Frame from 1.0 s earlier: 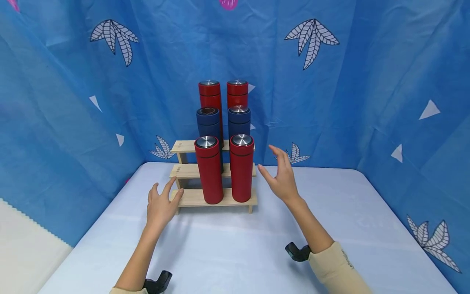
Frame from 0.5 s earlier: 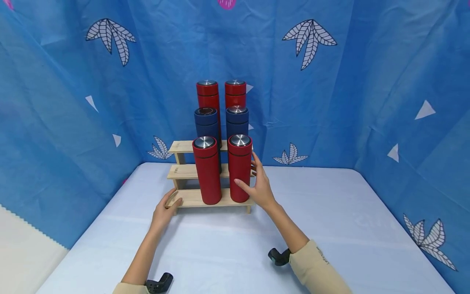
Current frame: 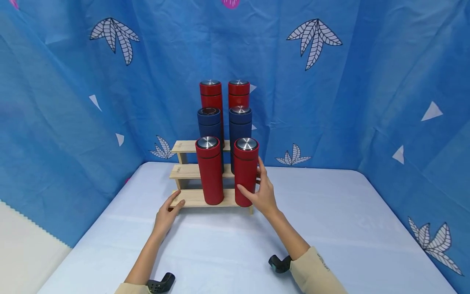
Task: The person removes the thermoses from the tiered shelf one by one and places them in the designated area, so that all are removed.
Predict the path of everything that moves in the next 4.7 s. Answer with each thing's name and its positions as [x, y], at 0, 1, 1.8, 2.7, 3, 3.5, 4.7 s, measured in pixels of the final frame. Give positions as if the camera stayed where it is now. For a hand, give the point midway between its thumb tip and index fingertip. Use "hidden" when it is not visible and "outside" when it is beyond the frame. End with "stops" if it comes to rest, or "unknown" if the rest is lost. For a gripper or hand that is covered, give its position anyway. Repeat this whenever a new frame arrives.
red thermos: [246, 172] [278, 161] stops
red thermos: [211, 171] [211, 171] [211, 171] [211, 171] [211, 171] [213, 172] [305, 155]
right hand: [248, 174] [282, 160] [279, 163] [239, 166] [216, 172] [215, 178] [306, 162]

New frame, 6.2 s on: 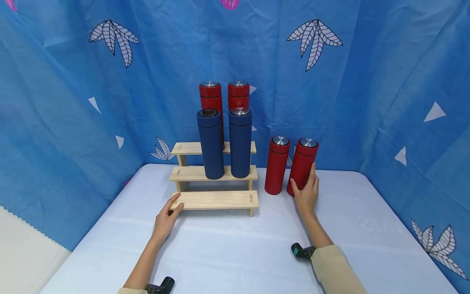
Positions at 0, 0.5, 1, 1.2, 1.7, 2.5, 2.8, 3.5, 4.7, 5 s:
blue thermos with silver top: [240, 143] [240, 143] [240, 143] [240, 143] [241, 145] [277, 161] [315, 154] [338, 161] [332, 168] [331, 168]
right hand: [303, 173] [293, 171] [258, 138] [250, 137] [243, 146] [280, 168] [317, 161] [340, 166] [335, 172] [334, 172]

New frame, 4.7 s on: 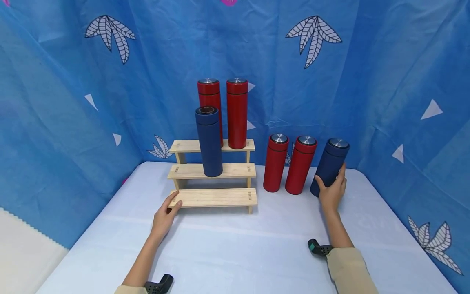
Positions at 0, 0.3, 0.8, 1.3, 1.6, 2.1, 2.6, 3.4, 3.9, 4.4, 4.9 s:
blue thermos with dark top: [209, 142] [209, 142] [209, 142] [209, 142] [209, 142] [209, 142] [211, 143] [258, 163] [332, 168] [342, 183] [340, 186]
right hand: [333, 170] [332, 170] [341, 166] [283, 161] [244, 151] [222, 137] [212, 144] [262, 172] [332, 178] [347, 188] [346, 191]

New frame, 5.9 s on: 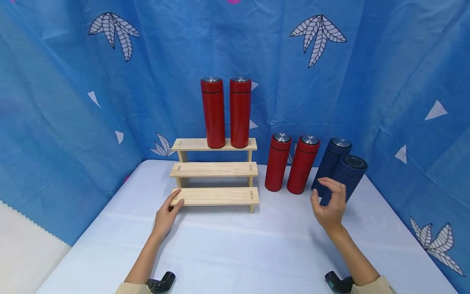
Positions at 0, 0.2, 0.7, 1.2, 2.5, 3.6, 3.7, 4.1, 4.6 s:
red thermos: [240, 113] [240, 113] [240, 113] [240, 113] [283, 157] [309, 182] [309, 182] [310, 182] [311, 177]
right hand: [321, 186] [291, 178] [255, 138] [248, 110] [286, 166] [312, 188] [312, 188] [312, 188] [316, 187]

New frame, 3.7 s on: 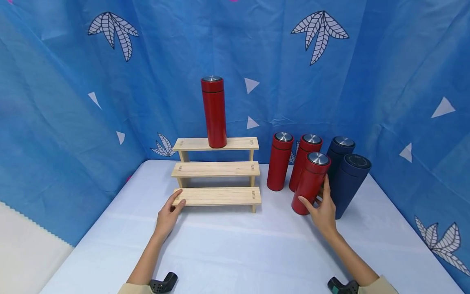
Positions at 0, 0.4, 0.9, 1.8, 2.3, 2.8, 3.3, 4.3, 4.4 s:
red thermos: [214, 113] [214, 113] [214, 113] [214, 113] [214, 113] [215, 113] [219, 131] [281, 172] [280, 175]
right hand: [314, 188] [314, 189] [318, 188] [238, 159] [228, 102] [217, 105] [222, 131] [286, 174] [286, 177]

